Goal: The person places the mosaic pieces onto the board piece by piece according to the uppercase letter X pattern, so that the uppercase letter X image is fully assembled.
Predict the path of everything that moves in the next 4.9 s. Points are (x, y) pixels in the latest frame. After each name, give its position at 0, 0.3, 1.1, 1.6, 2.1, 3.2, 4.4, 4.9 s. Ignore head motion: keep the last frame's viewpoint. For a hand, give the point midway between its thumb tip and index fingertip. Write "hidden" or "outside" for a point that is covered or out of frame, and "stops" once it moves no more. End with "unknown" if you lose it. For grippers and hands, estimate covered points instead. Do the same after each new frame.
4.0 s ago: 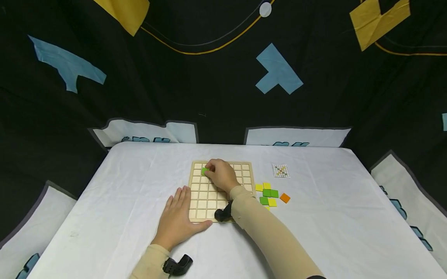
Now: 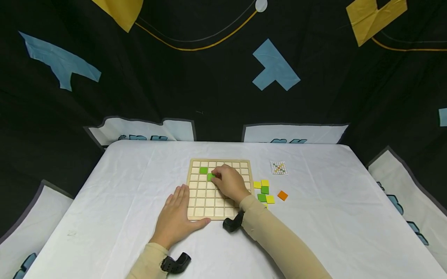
orange square tile: (283, 195) (283, 195) (283, 195) (284, 195) (270, 185) (220, 184) stops
green square tile: (262, 198) (262, 198) (262, 198) (262, 198) (262, 198) (262, 198) (262, 198) (253, 190)
right hand: (206, 176) (207, 181) (256, 186) (276, 195) (262, 186) (213, 184) (254, 197) (245, 190)

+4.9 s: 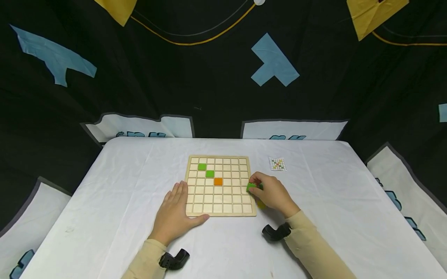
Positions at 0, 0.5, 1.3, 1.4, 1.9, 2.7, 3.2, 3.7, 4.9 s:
green square tile: (251, 186) (229, 187) stops
green square tile: (263, 186) (263, 186) (263, 186) (263, 186) (264, 188) (253, 186) (238, 195) (237, 199) (237, 199)
right hand: (243, 187) (222, 188) (240, 185) (248, 184) (257, 188) (245, 187) (230, 196) (229, 198) (256, 174)

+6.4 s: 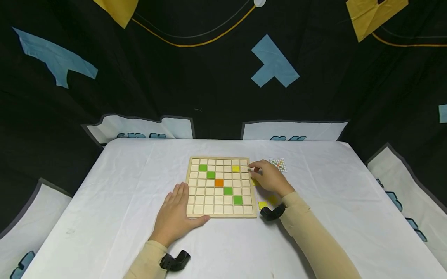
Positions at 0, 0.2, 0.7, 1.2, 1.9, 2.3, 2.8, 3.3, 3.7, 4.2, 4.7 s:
yellow square tile: (255, 183) (255, 183) (258, 180) (232, 175) (227, 176) stops
yellow square tile: (273, 200) (273, 200) (273, 200) hidden hidden hidden (273, 199) (255, 187) (222, 186) (210, 188) (209, 190)
right hand: (243, 170) (250, 178) (252, 180) (228, 174) (226, 178) (251, 183) (265, 201) (247, 188) (214, 188) (202, 190) (205, 192)

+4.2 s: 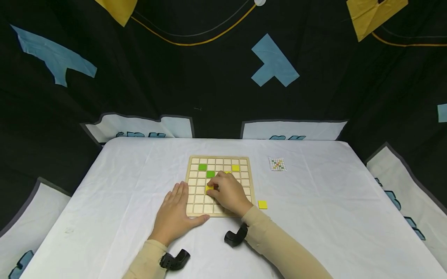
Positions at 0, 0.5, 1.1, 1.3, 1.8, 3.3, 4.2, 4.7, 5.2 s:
yellow square tile: (263, 205) (263, 205) (262, 204) (262, 203) (256, 195) (199, 198) stops
right hand: (202, 189) (204, 191) (243, 197) (252, 202) (249, 196) (193, 197) (214, 192) (238, 194) (240, 197)

